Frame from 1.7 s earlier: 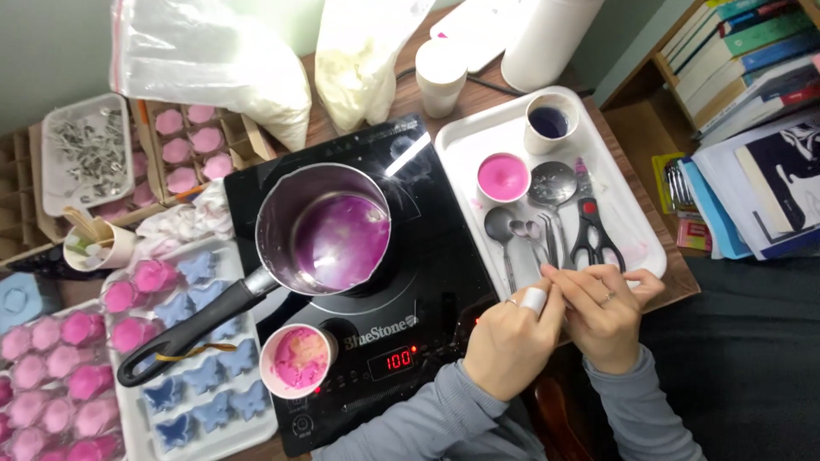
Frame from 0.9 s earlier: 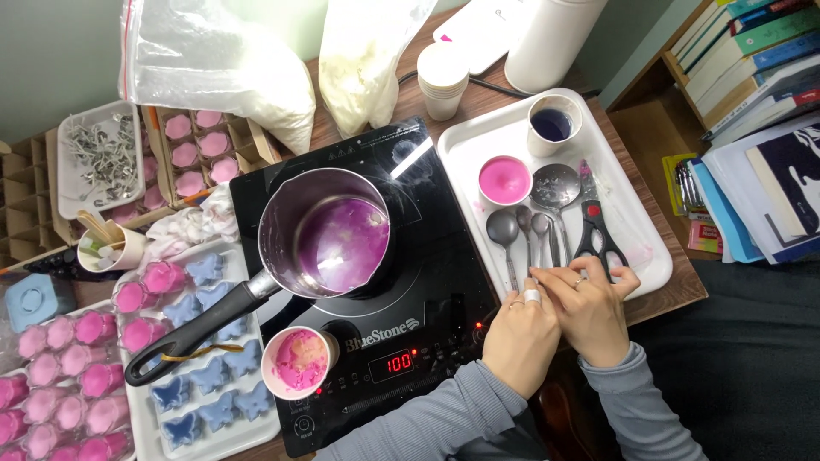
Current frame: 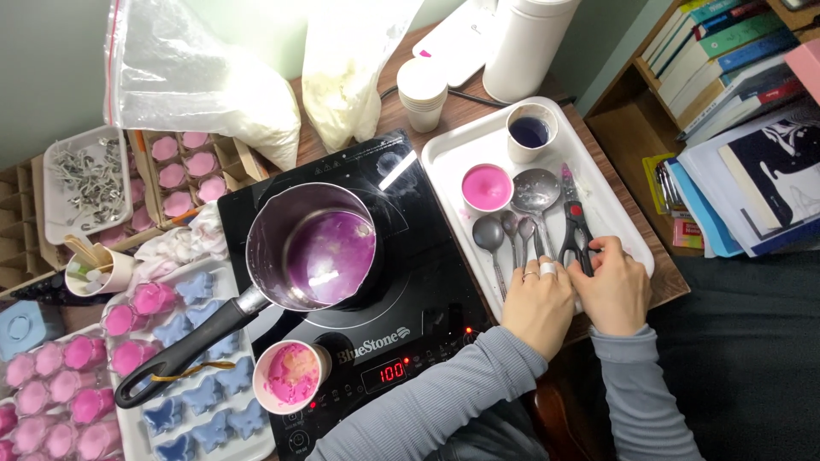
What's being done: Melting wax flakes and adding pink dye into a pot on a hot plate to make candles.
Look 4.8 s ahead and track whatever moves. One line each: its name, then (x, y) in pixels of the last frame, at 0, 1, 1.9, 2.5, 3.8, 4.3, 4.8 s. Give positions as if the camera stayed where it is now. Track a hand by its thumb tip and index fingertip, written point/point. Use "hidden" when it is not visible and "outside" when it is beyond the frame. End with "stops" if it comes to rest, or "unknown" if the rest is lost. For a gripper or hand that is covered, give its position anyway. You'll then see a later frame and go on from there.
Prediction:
black-handled scissors with red pivot: (575, 220) (512, 197) (357, 280) (390, 274) (362, 262) (366, 260) (367, 236)
paper cup with pink wax scraps: (291, 374) (291, 374) (322, 370) (304, 361) (283, 257) (288, 260) (279, 250)
left hand: (557, 292)/(551, 269) (507, 313)/(492, 238) (352, 400)/(268, 328) (310, 377)/(240, 336) (268, 268)/(229, 233) (284, 279)/(246, 237) (268, 261)/(238, 231)
right hand: (570, 262)/(593, 245) (518, 276)/(523, 232) (392, 343)/(372, 283) (417, 319)/(399, 265) (400, 282)/(377, 237) (412, 271)/(393, 236) (422, 252)/(392, 204)

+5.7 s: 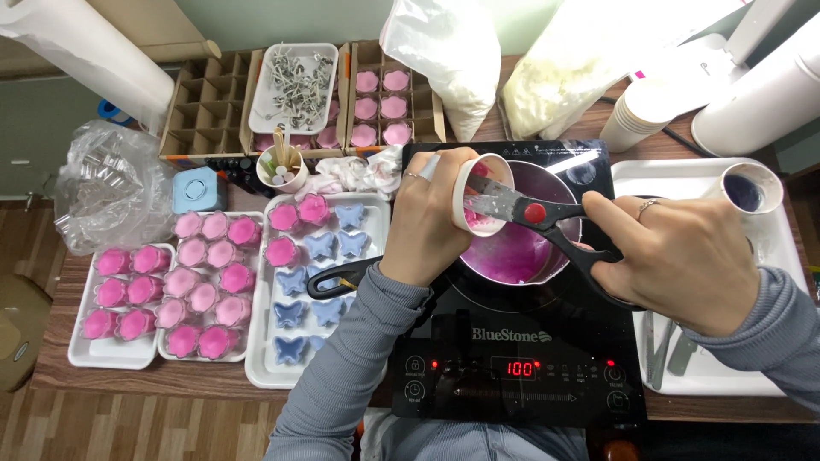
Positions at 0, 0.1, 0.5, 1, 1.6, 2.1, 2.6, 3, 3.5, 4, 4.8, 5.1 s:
black-handled scissors with red pivot: (548, 220) (548, 221) (543, 220) (562, 229) (592, 233) (589, 221) (602, 218) (638, 216) (572, 234) (558, 234) stops
paper cup with pink wax scraps: (480, 195) (482, 198) (500, 203) (482, 192) (475, 195) (478, 200) (479, 196) (465, 193) (483, 195) stops
left hand: (488, 198)/(477, 157) (488, 204)/(479, 162) (506, 206)/(497, 166) (479, 200)/(475, 159) (474, 219)/(460, 167) (491, 234)/(454, 179) (481, 217)/(460, 158) (470, 199)/(451, 153) (462, 189)/(462, 151) (484, 194)/(463, 149) (477, 192)/(459, 152) (473, 198)/(461, 159)
right hand: (594, 250)/(593, 203) (589, 248)/(591, 207) (569, 245)/(583, 222) (610, 255)/(609, 224) (635, 259)/(644, 234) (649, 239)/(643, 212) (650, 256)/(671, 225) (662, 264)/(674, 227) (573, 290)/(620, 255) (545, 291)/(594, 259) (546, 271)/(584, 246) (554, 270)/(590, 237)

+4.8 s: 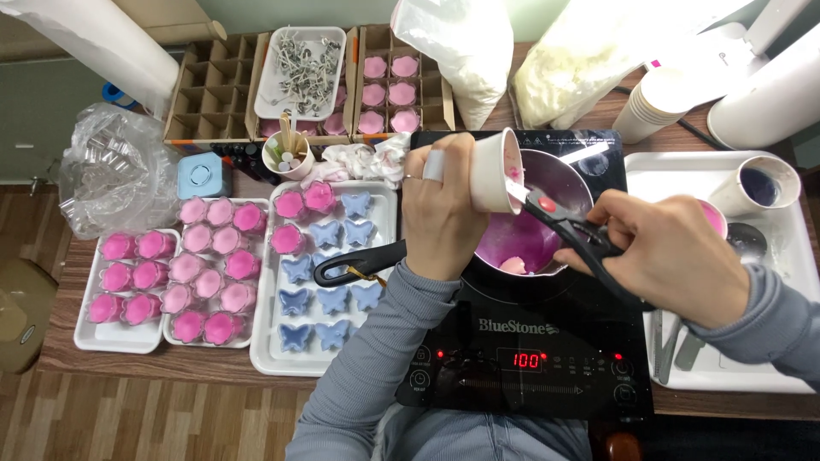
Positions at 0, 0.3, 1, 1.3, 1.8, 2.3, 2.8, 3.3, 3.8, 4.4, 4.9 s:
black-handled scissors with red pivot: (560, 218) (565, 220) (601, 231) (599, 230) (601, 235) (622, 219) (614, 222) (573, 214) (579, 206) (580, 196) (570, 206)
paper cup with pink wax scraps: (495, 172) (493, 177) (498, 181) (507, 186) (510, 185) (502, 162) (490, 176) (488, 188) (500, 190) stops
left hand: (488, 178)/(470, 137) (484, 185)/(473, 144) (467, 162)/(469, 158) (484, 161)/(484, 159) (487, 158)/(490, 153) (495, 188)/(484, 133) (497, 197)/(486, 135) (488, 198)/(487, 139) (505, 204)/(500, 145) (507, 196)/(508, 152) (503, 195)/(504, 151)
right hand: (557, 260)/(597, 236) (565, 259)/(604, 226) (608, 274)/(659, 252) (612, 272)/(659, 250) (620, 278)/(664, 254) (634, 265)/(680, 240) (628, 273)/(654, 228) (635, 246)/(631, 198) (643, 228)/(641, 185) (622, 213)/(647, 179) (638, 222)/(633, 193)

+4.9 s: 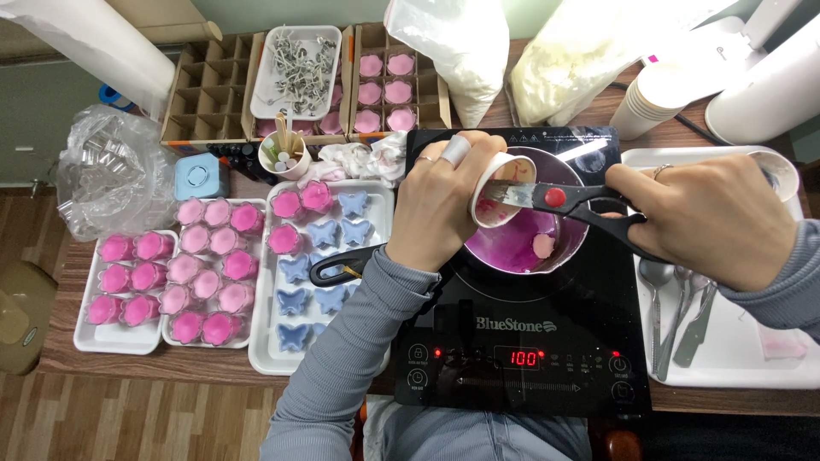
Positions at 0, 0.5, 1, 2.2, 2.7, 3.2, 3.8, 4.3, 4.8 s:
black-handled scissors with red pivot: (568, 201) (567, 206) (593, 205) (597, 201) (584, 193) (584, 196) (582, 196) (581, 198) (593, 189)
left hand: (499, 191)/(499, 146) (487, 174)/(497, 135) (460, 169)/(477, 132) (490, 189)/(494, 147) (498, 199)/(508, 145) (515, 204)/(513, 156) (506, 206)/(511, 160) (504, 201)/(508, 161) (499, 184)/(505, 144)
right hand: (635, 216)/(630, 187) (581, 249)/(620, 212) (645, 225)/(657, 200) (629, 233)/(663, 190) (619, 211)/(646, 167) (619, 216)/(643, 170) (616, 222)/(649, 183) (622, 223)/(639, 185) (639, 215)/(647, 175)

